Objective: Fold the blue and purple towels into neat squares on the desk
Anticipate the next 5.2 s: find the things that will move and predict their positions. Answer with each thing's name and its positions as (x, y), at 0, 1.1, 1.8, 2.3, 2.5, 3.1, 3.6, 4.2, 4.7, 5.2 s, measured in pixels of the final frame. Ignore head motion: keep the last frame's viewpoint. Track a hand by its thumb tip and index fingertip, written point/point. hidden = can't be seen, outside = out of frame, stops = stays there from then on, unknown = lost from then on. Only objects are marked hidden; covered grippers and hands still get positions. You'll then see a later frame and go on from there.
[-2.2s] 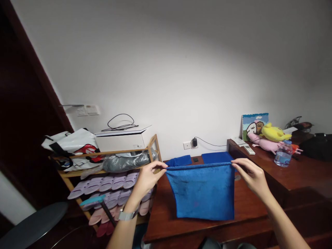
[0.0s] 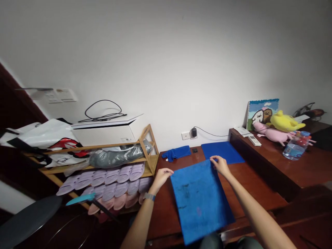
left hand: (172, 173)/(174, 173) (181, 193)/(178, 188) (185, 190)/(183, 182) (184, 190)/(182, 182) (193, 183)/(192, 175) (180, 180)/(177, 174) (176, 182)/(173, 175) (211, 179)/(208, 171) (178, 186)/(174, 178) (178, 185)/(174, 177)
right hand: (210, 157)/(210, 159) (206, 180)/(206, 173) (208, 176)/(208, 169) (208, 177)/(208, 170) (208, 177)/(208, 170) (208, 177)/(208, 170) (208, 178)/(208, 170) (209, 178)/(208, 171) (209, 177)/(209, 170) (212, 188)/(212, 180)

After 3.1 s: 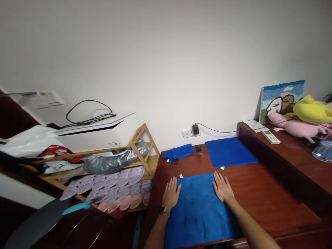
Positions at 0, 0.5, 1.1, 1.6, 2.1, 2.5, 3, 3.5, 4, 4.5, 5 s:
left hand: (181, 185)/(178, 177) (177, 187)/(174, 178) (216, 184)/(213, 174) (179, 192)/(175, 182) (179, 190)/(175, 181) (219, 199)/(215, 186) (182, 211)/(176, 197) (182, 210)/(177, 198) (225, 216)/(220, 199) (181, 222)/(175, 206) (182, 223)/(176, 207)
right hand: (213, 182)/(214, 173) (213, 182)/(214, 173) (214, 183)/(213, 173) (214, 181)/(214, 172) (218, 196)/(219, 185) (219, 197)/(218, 186) (218, 196)/(218, 185) (223, 215)/(222, 200) (224, 214)/(222, 199) (223, 214)/(223, 199) (219, 201)/(221, 189)

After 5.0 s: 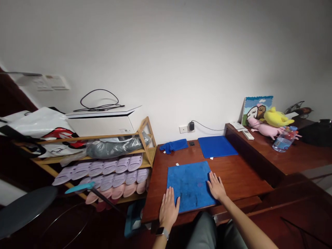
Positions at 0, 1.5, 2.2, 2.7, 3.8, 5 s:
left hand: (178, 198)/(173, 187) (184, 181)/(179, 174) (177, 182)/(173, 175) (181, 178)/(179, 170) (175, 171)/(171, 166) (180, 173)/(175, 168)
right hand: (208, 181)/(210, 173) (207, 181)/(209, 173) (202, 168)/(204, 162) stops

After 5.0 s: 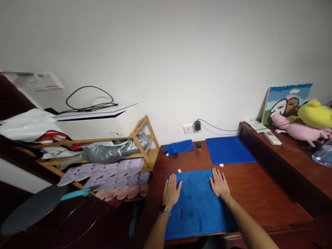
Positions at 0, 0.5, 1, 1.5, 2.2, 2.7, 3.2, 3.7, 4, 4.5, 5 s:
stained light blue towel: (198, 201) (198, 201) (198, 201) (198, 201) (198, 201) (198, 201) (198, 201) (198, 201) (198, 201) (198, 201) (194, 215)
left hand: (182, 181)/(177, 173) (179, 181)/(174, 173) (217, 189)/(214, 178) (177, 196)/(171, 185) (197, 199)/(195, 185) (186, 205)/(182, 192) (185, 206)/(180, 192) (227, 217)/(224, 199) (190, 220)/(185, 203) (164, 241)/(173, 227) outside/(163, 239)
right hand: (210, 176)/(213, 168) (212, 185)/(214, 176) (214, 188)/(213, 177) (213, 185)/(214, 176) (216, 199)/(217, 186) (216, 199)/(218, 186) (220, 212)/(221, 197) (222, 215)/(218, 198) (220, 212)/(220, 197) (228, 234)/(221, 217) (243, 235)/(234, 225)

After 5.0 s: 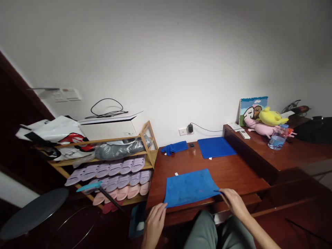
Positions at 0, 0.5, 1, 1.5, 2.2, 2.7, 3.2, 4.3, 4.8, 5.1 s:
stained light blue towel: (190, 187) (210, 203) (214, 135) (215, 146) stops
long royal blue towel: (174, 147) (174, 147) (174, 147) (174, 147) (174, 147) (174, 148) (169, 133) (215, 187) (205, 204) (206, 208)
left hand: (163, 211)/(169, 205) (174, 175)/(173, 174) (195, 130)/(196, 129) (205, 155)/(207, 156) (168, 171)/(170, 168) (168, 174)/(170, 169) (167, 171)/(169, 169) (168, 200)/(167, 203) (157, 201)/(153, 198) (150, 205)/(147, 206)
right hand: (222, 195)/(217, 192) (248, 173)/(244, 173) (236, 125)/(235, 125) (236, 152)/(232, 152) (205, 162)/(202, 161) (173, 156)/(170, 154) (176, 116)/(175, 106) unknown

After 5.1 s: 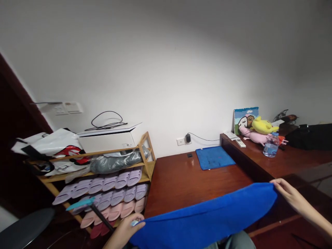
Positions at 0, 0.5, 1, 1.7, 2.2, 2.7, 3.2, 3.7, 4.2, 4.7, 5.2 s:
long royal blue towel: (205, 220) (207, 222) (191, 190) (194, 188) (197, 195) stops
left hand: (147, 221)/(144, 222) (141, 221)/(137, 224) (142, 174)/(143, 173) (151, 222)/(158, 214) (146, 238)/(155, 225) (152, 239)/(157, 222) (156, 199)/(158, 192) (162, 190)/(161, 182) stops
right hand: (272, 183)/(270, 185) (266, 191)/(262, 190) (243, 156)/(243, 158) (243, 190)/(240, 188) (250, 201)/(246, 198) (238, 195)/(234, 190) (229, 192)/(227, 185) (194, 182)/(194, 175) (213, 178)/(213, 172) (228, 176)/(230, 170) (186, 180)/(187, 173)

